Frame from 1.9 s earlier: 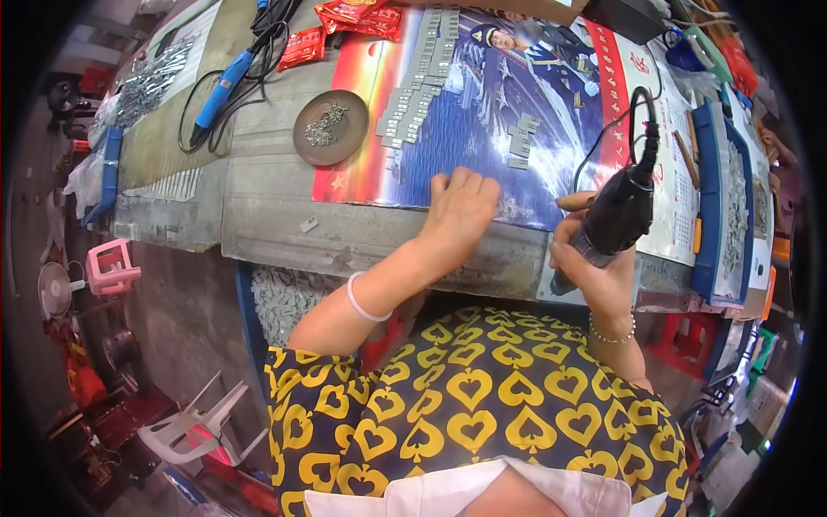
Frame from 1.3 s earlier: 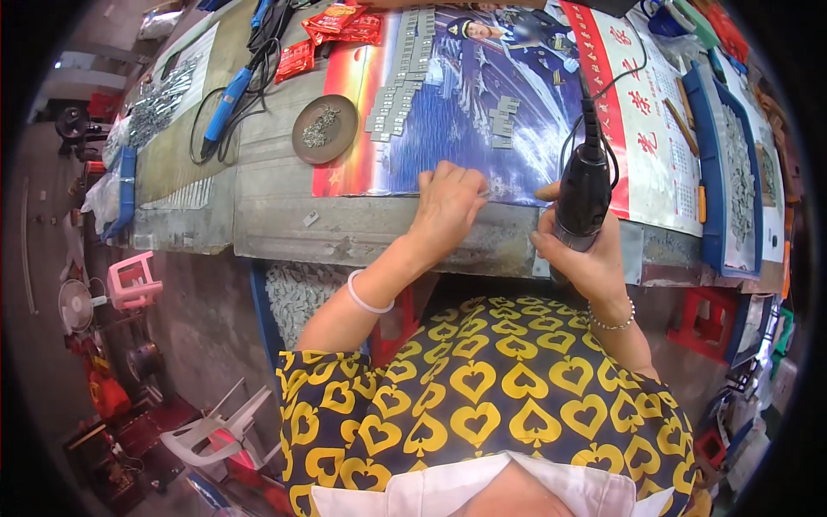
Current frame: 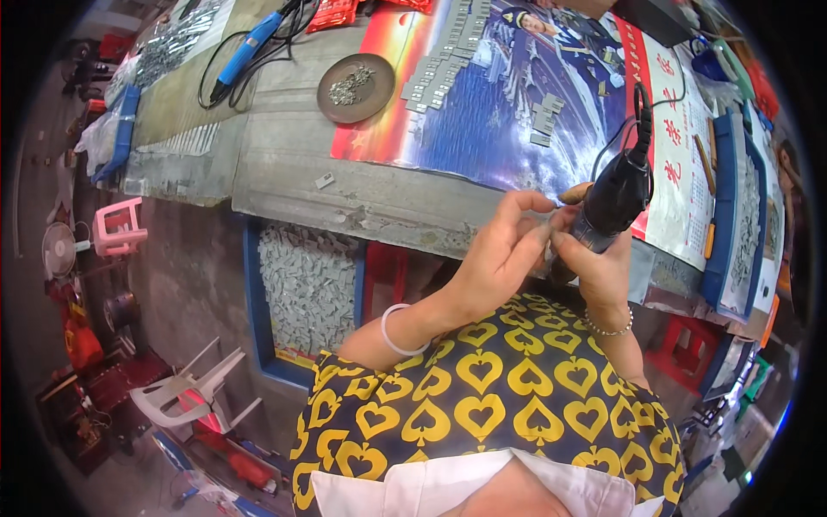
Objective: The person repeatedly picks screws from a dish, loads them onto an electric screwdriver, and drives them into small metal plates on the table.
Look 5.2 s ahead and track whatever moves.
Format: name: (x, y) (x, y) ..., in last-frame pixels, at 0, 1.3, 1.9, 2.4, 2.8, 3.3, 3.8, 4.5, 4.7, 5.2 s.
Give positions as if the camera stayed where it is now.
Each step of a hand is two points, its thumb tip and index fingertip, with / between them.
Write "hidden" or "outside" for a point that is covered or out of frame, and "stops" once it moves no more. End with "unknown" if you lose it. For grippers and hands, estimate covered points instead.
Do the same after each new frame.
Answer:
black and blue electric screwdriver: (607, 209) (587, 198) (578, 202) (607, 214) (609, 204) (588, 210) (588, 207) (645, 218) (679, 253) (705, 314)
small grey metal plate: (544, 222) (330, 165) hidden hidden hidden hidden hidden hidden (338, 167) (338, 167)
left hand: (537, 231)/(547, 209) (324, 179)/(313, 164) (344, 180)/(337, 162) (363, 89)/(358, 79) (367, 79)/(361, 76) (363, 84)/(358, 80) (356, 74)/(353, 72) (413, 130)/(407, 113) (489, 194)/(482, 163) (531, 221)/(537, 186)
right hand: (557, 235)/(565, 197) (538, 225)/(548, 187) (533, 234)/(540, 195) (557, 240)/(570, 201) (563, 237)/(572, 201) (553, 239)/(560, 202) (553, 240)/(560, 202) (585, 235)/(603, 193) (628, 242)/(659, 196) (694, 332)/(753, 265)

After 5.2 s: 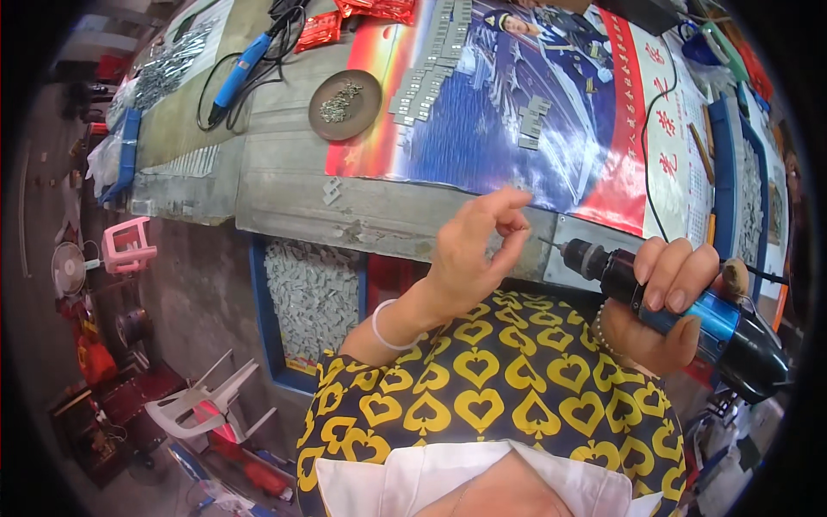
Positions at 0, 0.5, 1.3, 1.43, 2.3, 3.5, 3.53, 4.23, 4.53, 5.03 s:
black and blue electric screwdriver: (691, 318) (690, 313) (687, 311) (685, 312) (677, 303) (667, 295) (668, 296) (676, 297) (689, 297) (692, 291)
tiny silver screw: hidden (534, 234) (532, 236) (529, 234) (533, 232) (531, 232) (532, 232) (547, 213) (572, 219) (580, 220)
left hand: (519, 229)/(520, 194) (523, 235)/(528, 213) (512, 219)/(529, 221) (513, 220)/(531, 225) (508, 213)/(540, 219) (520, 220)/(536, 234) (520, 220)/(536, 234) (517, 209)/(536, 218) (513, 180)/(514, 164) (525, 153)/(520, 142)
right hand: (679, 337)/(743, 264) (690, 346)/(731, 278) (683, 354)/(742, 277) (681, 353)/(739, 280) (671, 343)/(720, 272) (643, 335)/(705, 261) (644, 336)/(706, 261) (654, 335)/(715, 266) (654, 313)/(726, 262) (658, 295)/(718, 246)

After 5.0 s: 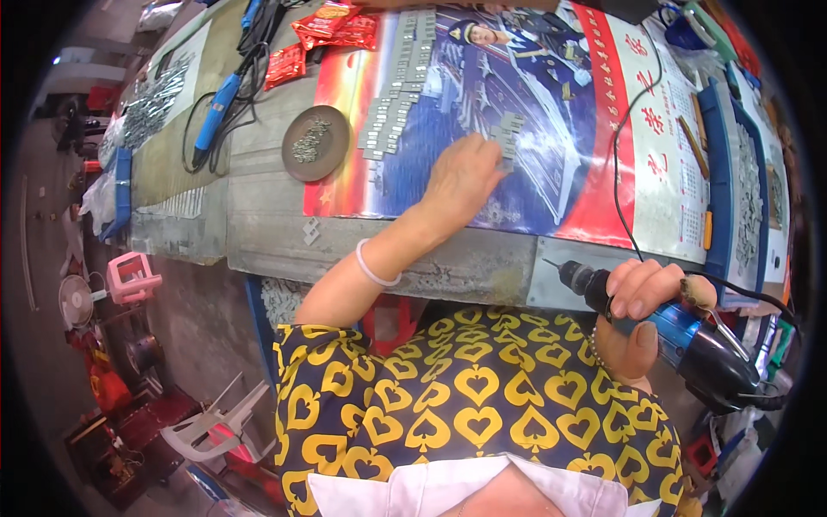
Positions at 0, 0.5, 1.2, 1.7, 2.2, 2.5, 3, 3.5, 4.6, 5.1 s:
black and blue electric screwdriver: (669, 330) (638, 298) (610, 284) (594, 248) (549, 230) (549, 231) (538, 230) (538, 211) (591, 219) (556, 232)
small grey metal plate: (504, 164) (477, 197) hidden hidden (479, 214) (480, 215) hidden hidden hidden (494, 256)
tiny silver screw: (544, 260) (507, 239) hidden hidden (443, 199) (446, 200) hidden hidden hidden hidden
left hand: (500, 173)/(493, 162) (471, 203)/(464, 195) (448, 210)/(445, 202) (471, 221)/(470, 207) (471, 227)/(471, 212) (471, 228)/(470, 212) (470, 226)/(474, 207) (475, 226)/(482, 194) (475, 223)/(469, 212) (482, 264)/(484, 244)
right hand: (631, 333)/(702, 278) (588, 308)/(630, 228) (545, 257)/(587, 203) (560, 259)/(609, 192) (518, 240)/(561, 172) (517, 240)/(551, 168) (505, 238)/(539, 171) (499, 229)/(530, 188) (532, 239)/(547, 190) (498, 271)/(506, 225)

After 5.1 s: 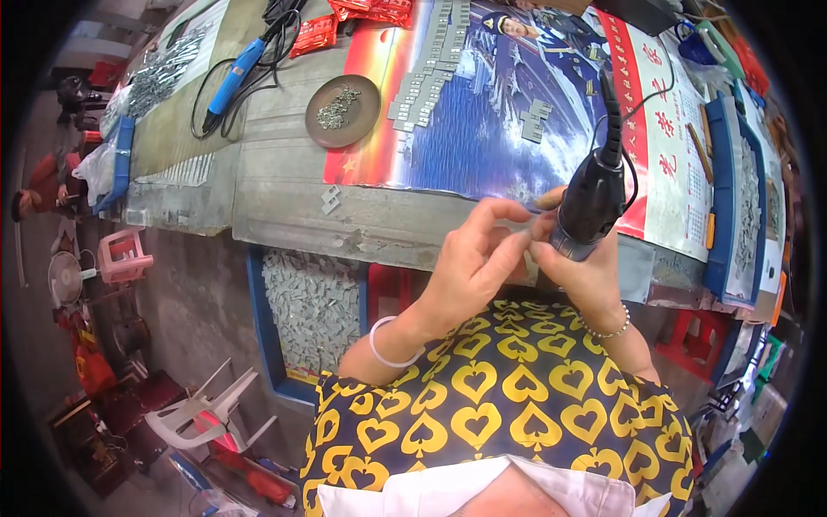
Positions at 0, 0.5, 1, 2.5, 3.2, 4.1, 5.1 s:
black and blue electric screwdriver: (588, 209) (599, 217) (582, 217) (585, 212) (592, 216) (525, 208) (617, 231)
small grey metal plate: (531, 227) (534, 250) (513, 247) hidden hidden hidden hidden
left hand: (518, 236)/(518, 218) (522, 240)/(530, 220) (501, 256)/(511, 231) (348, 123)/(344, 121) (354, 123)/(341, 113) (343, 115)/(344, 107) (335, 118)/(334, 114)
right hand: (533, 244)/(540, 201) (547, 255)/(552, 214) (535, 254)/(544, 212) (545, 239)/(555, 198) (545, 244)/(553, 203) (517, 255)/(529, 193) (574, 246)/(590, 209)

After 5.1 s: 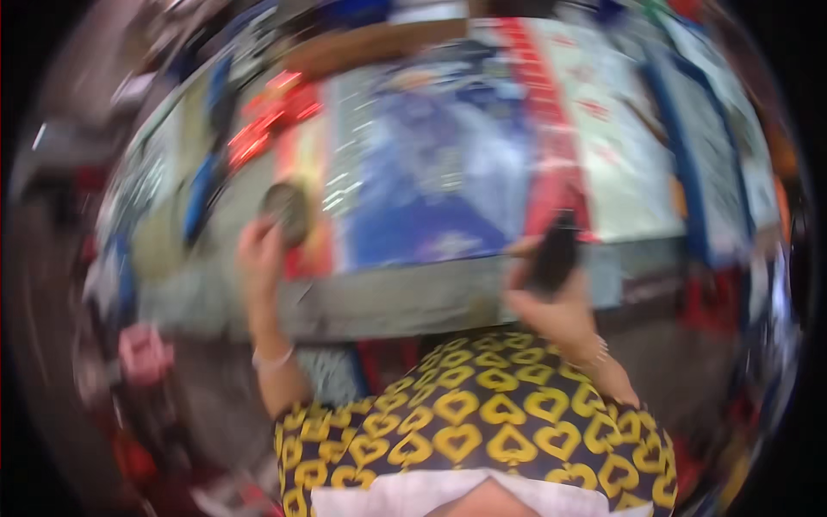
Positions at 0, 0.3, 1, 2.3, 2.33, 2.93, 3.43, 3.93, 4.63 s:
black and blue electric screwdriver: (552, 261) (558, 254) (539, 254) (649, 370) (646, 369) (612, 389) (609, 381) (600, 381) (590, 379)
tiny silver screw: hidden hidden hidden (451, 300) (451, 301) (464, 306) (471, 303) stops
left hand: (275, 227)/(274, 222) (279, 243)/(276, 238) (281, 224)/(275, 224) (451, 299)/(429, 289) (453, 300)/(431, 289) (461, 305)/(440, 290) (466, 301)/(455, 287) (471, 301)/(460, 281) (476, 307)/(467, 284)
right hand: (508, 293)/(517, 249) (513, 295)/(517, 249) (493, 296)/(497, 252) (643, 388)/(696, 292) (651, 400)/(705, 304) (613, 433)/(660, 349) (593, 421)/(669, 323) (589, 415)/(637, 338) (559, 401)/(618, 333)

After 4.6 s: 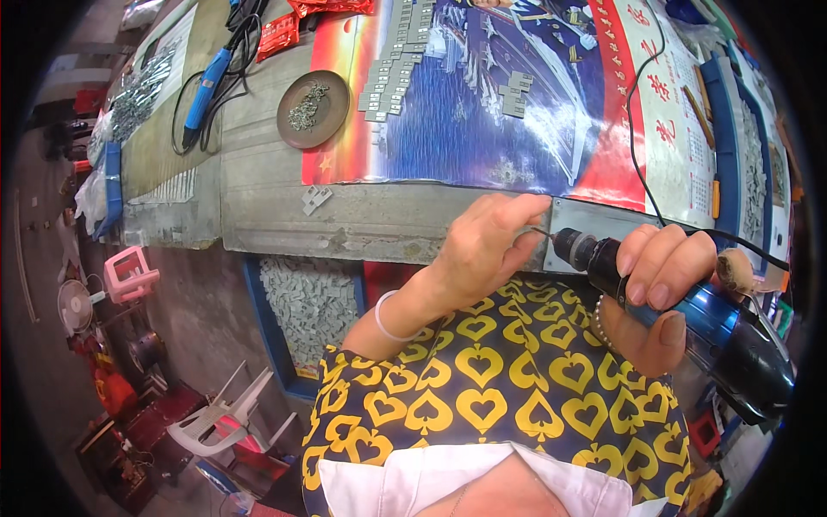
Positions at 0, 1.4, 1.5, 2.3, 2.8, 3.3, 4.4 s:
black and blue electric screwdriver: (691, 314) (717, 297) (690, 293) (734, 270) (737, 272) (715, 277) (702, 264)
left hand: (531, 234)/(539, 201) (505, 122)/(496, 110) (501, 119)/(494, 111) (486, 127)/(467, 113) (499, 149)/(492, 135) (471, 154)/(468, 147) (505, 131)/(503, 122)
right hand: (655, 335)/(722, 271) (669, 263)/(718, 231) (642, 247)/(692, 221) (703, 266)/(768, 260) (717, 293)/(752, 264) (670, 228)/(714, 205) (658, 222)/(699, 203)

